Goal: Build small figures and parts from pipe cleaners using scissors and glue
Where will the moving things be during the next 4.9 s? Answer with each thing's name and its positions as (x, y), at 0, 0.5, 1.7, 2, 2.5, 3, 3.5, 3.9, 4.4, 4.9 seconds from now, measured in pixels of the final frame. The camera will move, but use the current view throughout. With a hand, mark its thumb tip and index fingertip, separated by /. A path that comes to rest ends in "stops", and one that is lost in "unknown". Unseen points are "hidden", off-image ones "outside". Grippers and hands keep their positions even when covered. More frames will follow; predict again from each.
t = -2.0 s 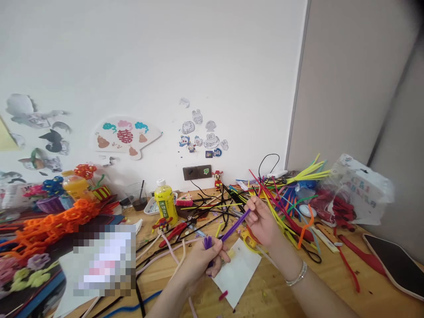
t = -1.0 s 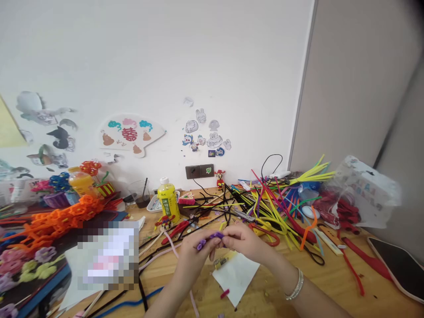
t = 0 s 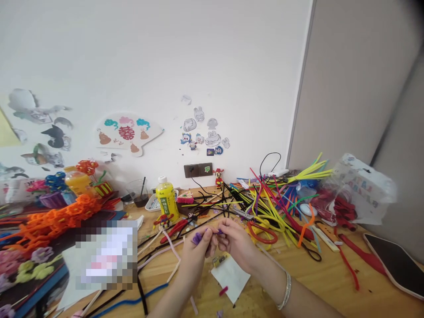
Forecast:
bundle of folded purple pipe cleaners: (197, 239) (215, 258) (197, 250) (199, 249) (197, 247) (201, 247) (200, 248) (194, 245) (194, 240) (198, 242)
purple pipe cleaner: (215, 233) (224, 235) (221, 233) (221, 229) (222, 232) (225, 235) (225, 236) (222, 230) (217, 228) (214, 229)
left hand: (212, 229)/(217, 236) (223, 249)/(232, 251) (212, 237)/(218, 239) (212, 236)/(218, 238) (214, 236)/(219, 240) (215, 236)/(221, 241) (214, 237)/(220, 242) (206, 231)/(211, 235) (202, 223)/(206, 227) (208, 223)/(211, 235)
right hand: (220, 226)/(221, 232) (222, 225)/(224, 224) (229, 225)/(227, 246) (230, 219)/(227, 239) (231, 222)/(224, 240) (232, 221)/(228, 243) (232, 223)/(228, 245) (234, 219)/(229, 243) (221, 231)/(217, 232) (223, 227)/(224, 238)

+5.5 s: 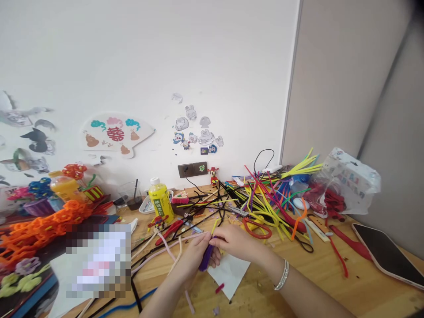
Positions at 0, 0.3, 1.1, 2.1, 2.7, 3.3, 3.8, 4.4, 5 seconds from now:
bundle of folded purple pipe cleaners: (205, 259) (205, 253) (208, 250) (210, 240) (203, 239) (187, 242) (186, 240) (208, 246) (207, 246)
purple pipe cleaner: hidden hidden hidden hidden (241, 183) (209, 231) (210, 233) (224, 255) (223, 250)
left hand: (214, 231)/(218, 247) (211, 227)/(218, 241) (215, 229)/(216, 236) (219, 236)/(217, 235) (216, 233)/(214, 237) (184, 219)/(190, 221) (193, 221)/(195, 226) (221, 237)/(220, 248) (220, 235)/(219, 245)
right hand: (211, 241)/(214, 248) (208, 242)/(208, 238) (209, 238)/(204, 237) (247, 209)/(249, 212) (245, 195)/(238, 190) (215, 234)/(207, 237) (233, 204)/(227, 204) (220, 216)/(219, 203) (223, 213)/(220, 209)

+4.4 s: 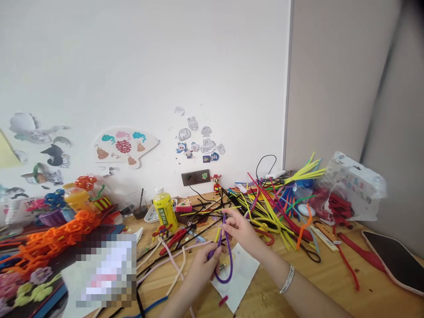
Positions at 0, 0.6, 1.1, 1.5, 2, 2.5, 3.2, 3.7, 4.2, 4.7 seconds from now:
bundle of folded purple pipe cleaners: (211, 255) (210, 255) (215, 257) (215, 256) (214, 257) (213, 258) (212, 265) (213, 267) (212, 267) (209, 262)
purple pipe cleaner: (227, 265) (226, 260) (225, 256) (220, 252) (220, 250) (224, 252) (216, 264) (228, 231) (232, 230) (229, 225)
left hand: (224, 246)/(224, 258) (223, 245)/(223, 254) (226, 252)/(226, 246) (221, 247)/(224, 256) (223, 249)/(225, 256) (224, 248)/(227, 257) (218, 241)/(219, 255) (220, 245)/(219, 258) (223, 246)/(225, 256) (217, 240)/(220, 249)
right hand: (223, 225)/(221, 211) (225, 221)/(223, 218) (219, 226)/(223, 226) (221, 227)/(219, 223) (222, 226)/(220, 228) (222, 225)/(222, 227) (219, 229)/(219, 233) (239, 208)/(240, 210) (244, 205)/(244, 206) (246, 203)/(246, 205)

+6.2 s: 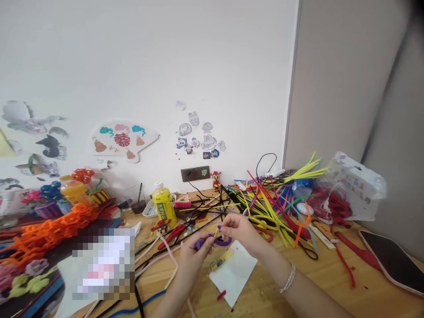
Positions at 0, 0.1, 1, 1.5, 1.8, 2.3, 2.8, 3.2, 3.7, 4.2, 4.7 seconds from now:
bundle of folded purple pipe cleaners: (200, 245) (201, 246) (199, 245) (204, 245) (201, 244) (200, 245) (201, 251) (203, 257) (207, 265) (207, 268) (206, 261)
purple pipe cleaner: (223, 241) (222, 243) (220, 233) (215, 238) (213, 236) (216, 233) (216, 231) (218, 229) (218, 234) (220, 235) (217, 250)
left hand: (215, 237)/(214, 238) (216, 240)/(216, 241) (211, 236)/(212, 241) (216, 237)/(216, 247) (212, 234)/(210, 249) (211, 232)/(210, 246) (211, 232)/(210, 245) (212, 233)/(211, 244) (215, 236)/(213, 248) (219, 243)/(215, 251) (208, 230)/(217, 244)
right hand: (220, 230)/(222, 230) (217, 236)/(220, 236) (213, 239)/(212, 234) (216, 238)/(217, 244) (216, 235)/(221, 241) (222, 226)/(226, 235) (223, 227)/(223, 230) (222, 228)/(225, 240) (225, 224)/(227, 238) (223, 227)/(216, 233) (216, 233)/(217, 244)

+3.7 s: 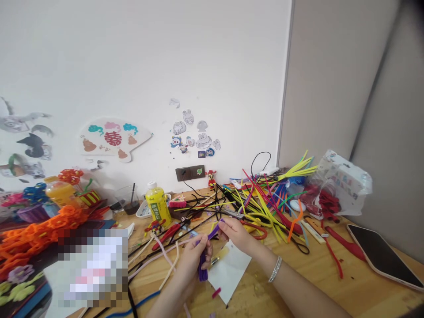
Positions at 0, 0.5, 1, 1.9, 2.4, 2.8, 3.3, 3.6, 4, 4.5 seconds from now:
bundle of folded purple pipe cleaners: (202, 264) (202, 267) (201, 260) (205, 250) (202, 244) stops
purple pipe cleaner: (213, 232) (215, 234) (211, 249) hidden hidden hidden hidden hidden hidden hidden
left hand: (210, 235)/(208, 247) (214, 242)/(210, 250) (203, 229)/(212, 242) (212, 233)/(213, 239) (217, 241)/(213, 245) (218, 242)/(214, 249) stops
right hand: (219, 222)/(221, 236) (218, 226)/(211, 232) (211, 232)/(211, 243) (208, 244)/(201, 240) (237, 210)/(231, 207) (251, 211)/(242, 206) (249, 209)/(247, 211) (254, 208)/(252, 208) (256, 205)/(254, 207) (262, 194)/(261, 196)

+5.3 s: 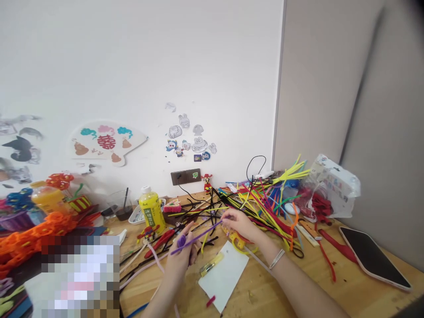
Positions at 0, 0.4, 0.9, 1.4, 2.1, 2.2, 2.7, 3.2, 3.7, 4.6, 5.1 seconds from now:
bundle of folded purple pipe cleaners: (182, 242) (184, 247) (169, 243) (184, 245) (194, 249) (194, 249) (187, 246) (190, 253) (192, 255) (182, 245) (174, 244)
purple pipe cleaner: (202, 234) (213, 231) (211, 214) (217, 240) (205, 246) (207, 245) (201, 257) (201, 270) (202, 272) (215, 268) (203, 246)
left hand: (194, 231)/(193, 223) (200, 236)/(202, 237) (181, 230)/(184, 227) (196, 233)/(198, 243) (204, 245)/(205, 252) (204, 245)/(203, 250) (200, 240)/(200, 241) (204, 246)/(206, 246) (208, 249)/(210, 249) (195, 235)/(193, 237) (186, 232)/(188, 236)
right hand: (223, 220)/(222, 221) (226, 214)/(225, 215) (248, 196)/(245, 203) (235, 201)/(228, 205) (204, 239)/(201, 247) (206, 237)/(203, 244) (201, 248)/(201, 261) (203, 257)/(206, 271) (206, 259)/(201, 267) (199, 242)/(201, 254) (200, 244)/(205, 252)

